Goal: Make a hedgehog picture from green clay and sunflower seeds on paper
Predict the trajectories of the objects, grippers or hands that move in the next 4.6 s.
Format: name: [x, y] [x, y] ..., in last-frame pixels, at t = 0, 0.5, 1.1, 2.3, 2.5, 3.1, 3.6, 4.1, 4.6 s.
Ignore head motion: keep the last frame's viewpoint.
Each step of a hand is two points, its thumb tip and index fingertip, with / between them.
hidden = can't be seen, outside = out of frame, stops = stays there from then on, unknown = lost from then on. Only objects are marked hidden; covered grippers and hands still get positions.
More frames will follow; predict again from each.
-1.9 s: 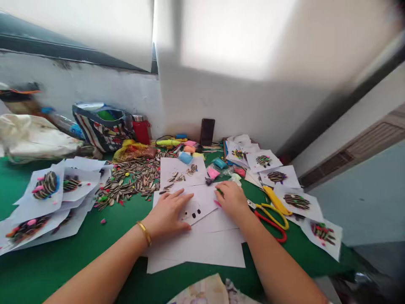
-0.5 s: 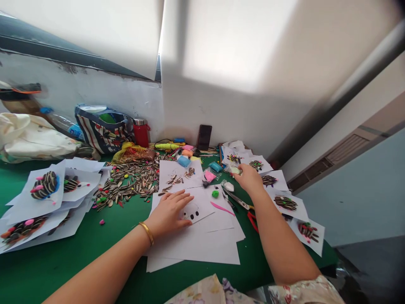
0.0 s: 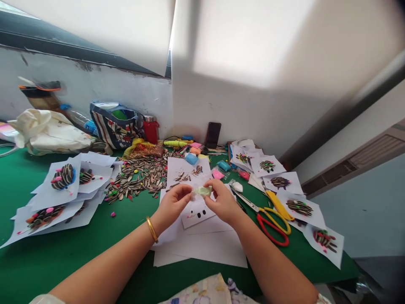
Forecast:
pale green clay lump: [204, 191] [204, 193] [204, 195] [202, 193] [201, 194] [203, 197] [202, 197] [199, 198] [201, 195]
right hand: [206, 196]/[204, 190] [206, 198]/[206, 190] [202, 201]/[203, 194] [204, 198]/[202, 190] [205, 199]/[201, 189] [200, 203]/[199, 190] [201, 201]/[199, 191] [201, 201]/[197, 200] [202, 201]/[201, 190]

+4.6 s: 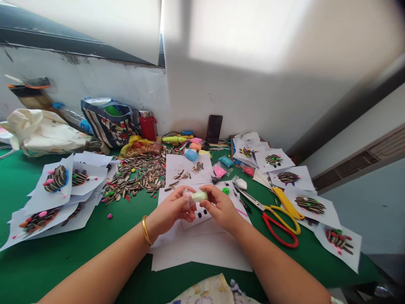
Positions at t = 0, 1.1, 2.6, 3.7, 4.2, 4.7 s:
right hand: [201, 202]/[200, 190] [202, 200]/[202, 198] [201, 204]/[199, 196] [201, 201]/[197, 189] [203, 202]/[197, 200] [201, 199]/[197, 194]

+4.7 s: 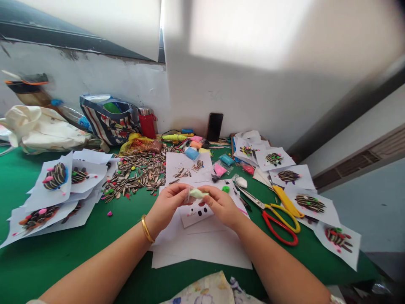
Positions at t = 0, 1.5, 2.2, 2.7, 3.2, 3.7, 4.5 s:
pale green clay lump: [197, 193] [198, 194] [197, 194] [196, 197] [195, 194] [194, 192] [179, 182]
small clear plastic clay bag: [193, 195] [196, 195] [201, 196] [201, 198] [202, 195] [202, 194] [210, 186]
left hand: [192, 191]/[193, 191] [195, 198]/[195, 190] [196, 201]/[193, 193] [194, 204]/[194, 197] [193, 196]/[191, 196] [192, 193]/[190, 192] [183, 184]/[184, 181]
right hand: [201, 198]/[197, 192] [203, 198]/[201, 204] [201, 201]/[202, 200] [202, 202]/[205, 207] [202, 197]/[204, 201] [203, 195]/[200, 195] [209, 189]/[211, 196]

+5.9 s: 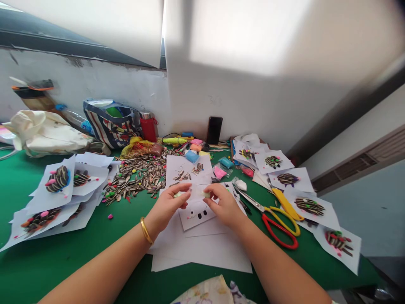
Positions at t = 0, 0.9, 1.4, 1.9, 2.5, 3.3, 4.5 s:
pale green clay lump: [181, 194] [185, 202] [184, 200] [183, 199] [180, 194] [185, 203] [184, 207]
small clear plastic clay bag: [202, 193] [197, 195] [198, 197] [197, 194] [200, 190] [196, 195] [195, 202]
left hand: [192, 193]/[191, 187] [200, 201]/[198, 201] [192, 202]/[193, 201] [195, 198]/[195, 197] [191, 196]/[189, 189] [199, 199]/[197, 199] [191, 202]/[189, 206]
right hand: [206, 199]/[204, 193] [198, 205]/[203, 203] [200, 207]/[204, 214] [210, 197]/[210, 183] [208, 193]/[208, 185] [204, 199]/[206, 203] [205, 199]/[205, 203]

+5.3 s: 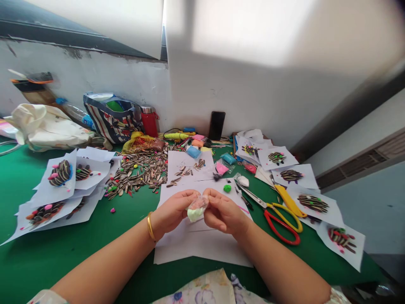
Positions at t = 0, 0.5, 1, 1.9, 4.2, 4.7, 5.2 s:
pale green clay lump: [194, 215] [189, 197] [188, 192] [191, 192] hidden [199, 202] [203, 196]
small clear plastic clay bag: [198, 206] [201, 188] [203, 184] [238, 173] hidden hidden hidden
left hand: [200, 196]/[202, 203] [186, 179]/[197, 186] [190, 183]/[193, 184] [192, 186]/[194, 181] [194, 193]/[212, 191] [191, 187]/[210, 185] [200, 196]/[203, 182]
right hand: [208, 196]/[208, 203] [210, 193]/[212, 192] [213, 187]/[214, 186] [240, 172]/[239, 171] [185, 230]/[178, 199] [198, 210]/[196, 181] [203, 202]/[199, 196]

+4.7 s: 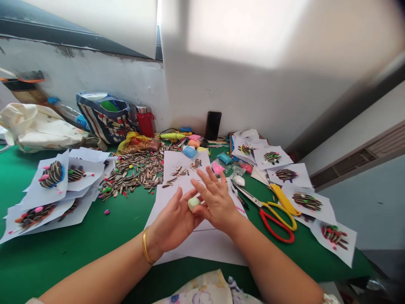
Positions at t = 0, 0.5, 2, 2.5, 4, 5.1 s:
pale green clay lump: [194, 203] [198, 196] [190, 194] stops
left hand: [186, 187]/[205, 185] [194, 196]/[198, 182] [193, 195]/[193, 194] stops
right hand: [192, 211]/[191, 181] [198, 202]/[194, 197] [208, 133]/[220, 130] [204, 128]/[218, 127] [219, 137]/[213, 128] [215, 141]/[211, 132]

